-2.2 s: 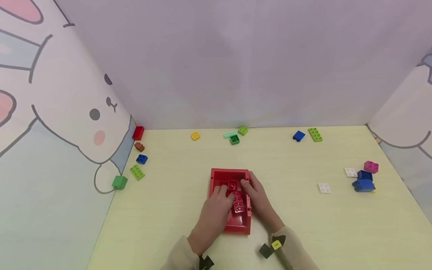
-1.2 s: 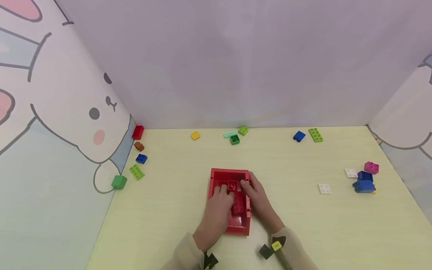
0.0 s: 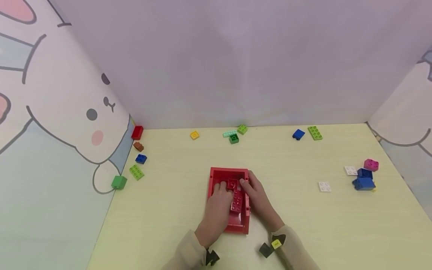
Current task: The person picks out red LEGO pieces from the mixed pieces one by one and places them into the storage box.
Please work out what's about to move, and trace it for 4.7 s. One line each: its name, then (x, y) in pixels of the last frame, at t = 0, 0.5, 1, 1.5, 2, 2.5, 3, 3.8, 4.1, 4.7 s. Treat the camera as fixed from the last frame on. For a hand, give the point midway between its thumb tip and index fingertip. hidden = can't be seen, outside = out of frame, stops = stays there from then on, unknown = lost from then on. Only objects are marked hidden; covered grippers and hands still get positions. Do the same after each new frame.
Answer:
left hand: (236, 203) (236, 203) (235, 201) (234, 202) (235, 200) (236, 198) (237, 197) (231, 185) (227, 180) (213, 172)

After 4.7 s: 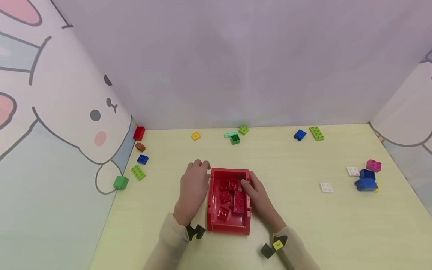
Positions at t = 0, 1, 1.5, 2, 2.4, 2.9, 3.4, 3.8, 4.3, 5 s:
left hand: (214, 173) (202, 164) (195, 159) (189, 156) (186, 152) (182, 152) (177, 151) (171, 148) (165, 145) (161, 145)

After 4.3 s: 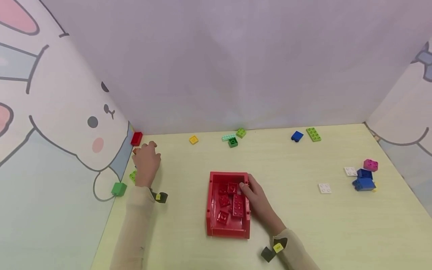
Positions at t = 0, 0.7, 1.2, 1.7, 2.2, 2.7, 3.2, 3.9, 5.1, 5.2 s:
left hand: (163, 150) (160, 149) (158, 146) (158, 146) (157, 145) (154, 143) (152, 143) (150, 142) (148, 138) (147, 137)

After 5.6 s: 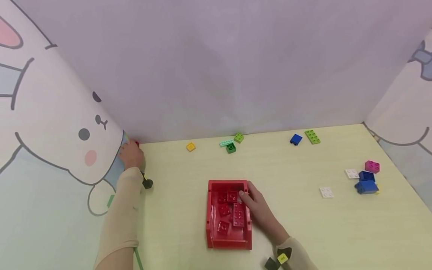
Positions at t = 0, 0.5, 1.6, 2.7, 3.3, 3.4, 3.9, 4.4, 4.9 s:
long red LEGO brick: (136, 143) (138, 144) (144, 144) (149, 150) (155, 155) (156, 155) (164, 160) (168, 163) (173, 166)
left hand: (141, 146) (142, 146) (149, 143) (154, 148) (159, 152) (160, 153) (167, 157) (171, 159) (174, 163)

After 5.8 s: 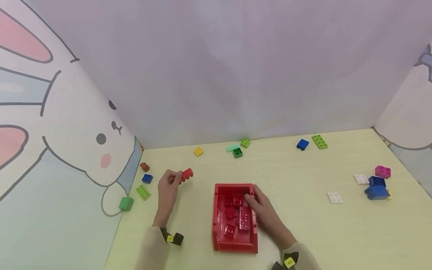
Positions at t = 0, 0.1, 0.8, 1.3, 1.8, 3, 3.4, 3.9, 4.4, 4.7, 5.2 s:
long red LEGO brick: (186, 175) (187, 175) (189, 178) (195, 179) (199, 182) (212, 189) (215, 191) (222, 197) (228, 200) (229, 201) (231, 203)
left hand: (186, 172) (186, 173) (188, 177) (194, 180) (199, 183) (215, 193) (220, 196) (226, 201) (233, 206) (233, 208) (236, 210)

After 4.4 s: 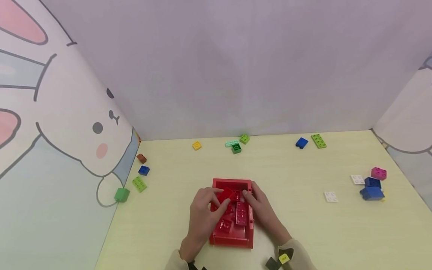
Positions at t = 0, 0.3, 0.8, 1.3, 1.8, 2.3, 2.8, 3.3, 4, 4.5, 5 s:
long red LEGO brick: (226, 196) (226, 197) (228, 199) (230, 202) (230, 202) (229, 200) (228, 198) hidden hidden (228, 213) (228, 213)
left hand: (230, 202) (231, 204) (233, 206) (236, 209) (237, 209) (236, 207) (235, 203) (234, 201) (236, 201) (235, 203) (225, 189)

